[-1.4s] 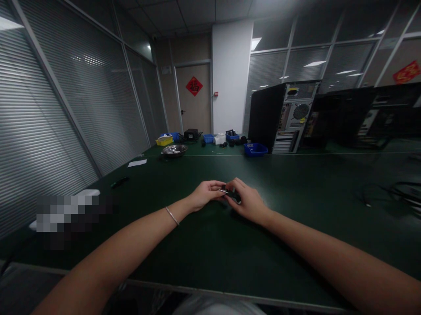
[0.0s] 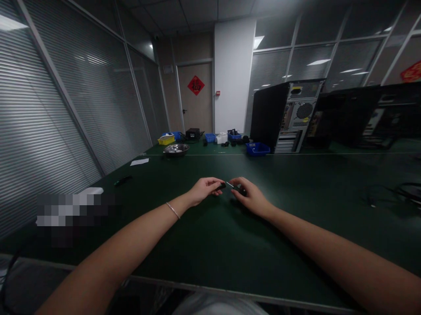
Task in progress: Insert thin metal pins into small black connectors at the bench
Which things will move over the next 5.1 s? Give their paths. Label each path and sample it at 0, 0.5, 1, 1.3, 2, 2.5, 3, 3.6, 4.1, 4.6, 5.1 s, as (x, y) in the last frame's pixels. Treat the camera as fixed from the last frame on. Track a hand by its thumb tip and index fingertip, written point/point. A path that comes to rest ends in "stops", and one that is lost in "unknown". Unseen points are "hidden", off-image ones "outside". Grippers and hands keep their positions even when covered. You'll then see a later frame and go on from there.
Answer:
right hand: (234, 192)/(230, 185) (233, 194)/(226, 186) (232, 195)/(225, 187) (232, 196)/(225, 188) (232, 196)/(224, 189) (231, 196)/(223, 190) (232, 197)/(225, 191) stops

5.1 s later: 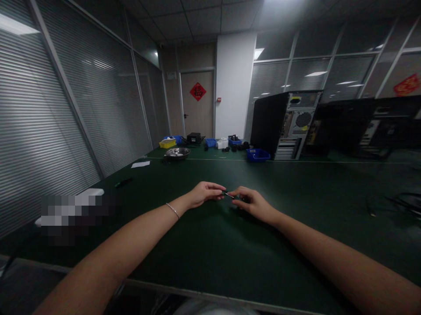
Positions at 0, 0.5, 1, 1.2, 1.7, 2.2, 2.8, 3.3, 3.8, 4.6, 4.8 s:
small black plastic connector housing: (224, 192) (224, 190) (224, 191) (224, 190) (219, 183) (222, 186) (224, 191) (223, 191) (221, 190) (216, 194) (217, 197)
left hand: (222, 193)/(226, 189) (222, 192)/(225, 188) (222, 192)/(226, 189) (221, 190)/(222, 183) (221, 189)/(222, 184) (222, 192)/(225, 183) (222, 193)/(225, 189) (221, 193)/(225, 188) (222, 190)/(225, 186) (224, 195)/(227, 196) (221, 207)/(226, 195)

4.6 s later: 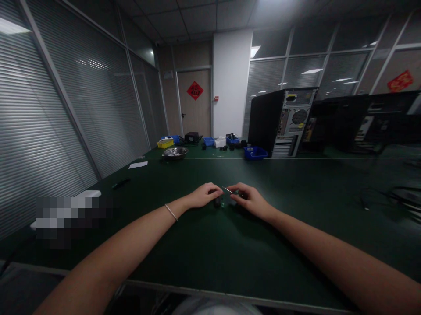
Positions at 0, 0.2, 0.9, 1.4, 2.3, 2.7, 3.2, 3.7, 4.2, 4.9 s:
small black plastic connector housing: (214, 192) (214, 195) (220, 190) (223, 192) (226, 192) (225, 191) (224, 190) (216, 184) (217, 186) (220, 187)
tiny green circuit board: (222, 204) (222, 204) (226, 193) (227, 193) (227, 192) hidden hidden hidden hidden hidden
left hand: (221, 193)/(225, 194) (218, 205)/(224, 193) (221, 200)/(225, 186) (226, 203)/(228, 187) (228, 205)/(227, 189) (228, 203)/(227, 188) (227, 195)/(229, 189) (218, 184)/(220, 179) (219, 185)/(223, 179) (222, 191)/(226, 184)

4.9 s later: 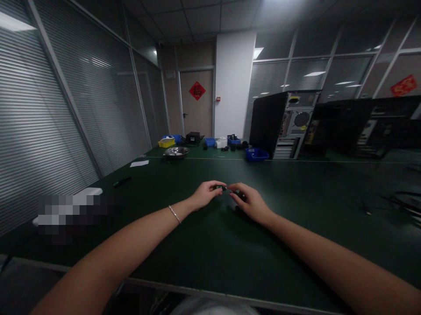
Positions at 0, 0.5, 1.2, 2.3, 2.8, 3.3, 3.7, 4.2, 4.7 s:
right hand: (234, 196)/(228, 190) (234, 196)/(228, 190) (231, 197)/(231, 201) stops

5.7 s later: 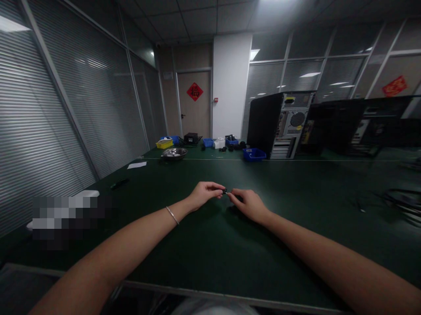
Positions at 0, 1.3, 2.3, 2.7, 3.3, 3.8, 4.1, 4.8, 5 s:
small black plastic connector housing: (224, 191) (221, 190) (215, 198) (213, 198) (216, 197) (216, 196) (218, 195) (217, 194) (217, 191)
small dark-handled screwdriver: (237, 197) (237, 196) (238, 195) (229, 204) (229, 201) (231, 198) (232, 198) (242, 190) (244, 187)
tiny green circuit board: hidden hidden (220, 209) (220, 209) (222, 205) (224, 205) (227, 201) (233, 193) (234, 187)
left hand: (223, 194)/(225, 188) (219, 187)/(220, 185) (223, 195)/(226, 197) (216, 211)/(223, 198) (217, 206)/(222, 193) (217, 205)/(222, 192) (218, 205)/(223, 192) (219, 202)/(221, 190) (220, 199)/(221, 187)
right hand: (230, 196)/(231, 202) (230, 195)/(231, 202) (231, 193)/(231, 199) (221, 213)/(226, 205) (222, 208)/(225, 198) (226, 208)/(228, 202) (227, 208)/(228, 202) (232, 196)/(233, 193) (233, 191)/(235, 187)

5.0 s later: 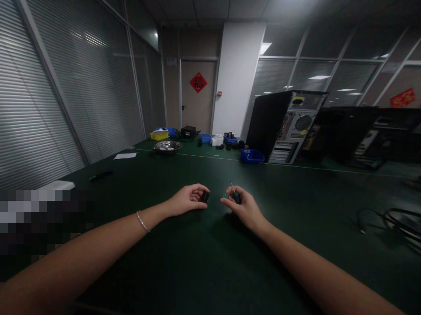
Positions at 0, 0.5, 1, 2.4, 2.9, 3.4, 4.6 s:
small dark-handled screwdriver: (236, 196) (225, 200) (223, 200) (223, 204) (227, 203) (238, 204) (220, 205)
tiny green circuit board: (225, 196) (213, 200) (211, 200) hidden hidden hidden hidden
left hand: (207, 209)/(211, 193) (212, 214)/(217, 195) (214, 212)/(217, 194) (207, 197)/(211, 191) (207, 196)/(211, 191) (209, 200)/(212, 191) (204, 201)/(208, 193)
right hand: (223, 200)/(226, 195) (211, 205)/(215, 197) (210, 205)/(214, 198) (213, 206)/(212, 196) (217, 200)/(220, 204) (224, 196)/(232, 210) (216, 207)/(209, 195)

